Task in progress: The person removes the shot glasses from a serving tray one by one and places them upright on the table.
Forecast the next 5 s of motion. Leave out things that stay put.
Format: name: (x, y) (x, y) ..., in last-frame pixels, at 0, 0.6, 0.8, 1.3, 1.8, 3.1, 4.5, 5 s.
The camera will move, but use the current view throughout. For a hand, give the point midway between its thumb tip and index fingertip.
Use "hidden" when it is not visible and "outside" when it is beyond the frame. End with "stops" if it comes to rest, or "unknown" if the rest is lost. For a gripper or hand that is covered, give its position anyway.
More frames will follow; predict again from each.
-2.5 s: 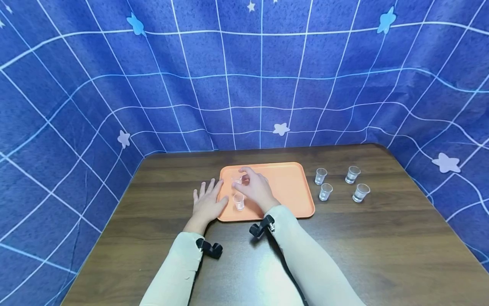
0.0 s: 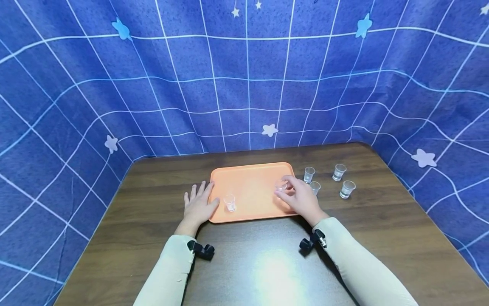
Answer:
clear shot glass: (280, 190) (292, 197) (298, 201) (314, 204) (328, 209) (343, 206) (356, 206) (357, 206)
right hand: (273, 186) (286, 196) (291, 199) (308, 201) (323, 206) (336, 203) (349, 203) (349, 204)

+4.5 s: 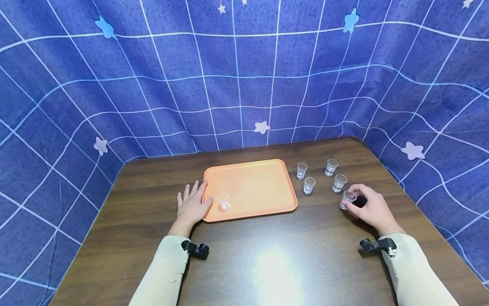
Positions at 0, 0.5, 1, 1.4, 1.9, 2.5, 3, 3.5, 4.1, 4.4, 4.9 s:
right hand: (341, 198) (341, 199) (342, 198) (341, 191) (328, 181) (303, 174) (277, 177) (250, 182) (227, 191) (220, 195) (217, 199)

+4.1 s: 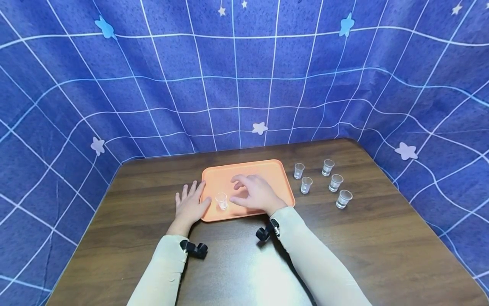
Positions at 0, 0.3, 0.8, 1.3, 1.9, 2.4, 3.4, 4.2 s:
clear shot glass: (222, 201) (222, 201) (222, 202) (223, 202) (235, 201) (257, 199) (297, 201) (310, 202)
right hand: (226, 190) (219, 195) (216, 199) (216, 200) (228, 199) (252, 196) (291, 199) (303, 199)

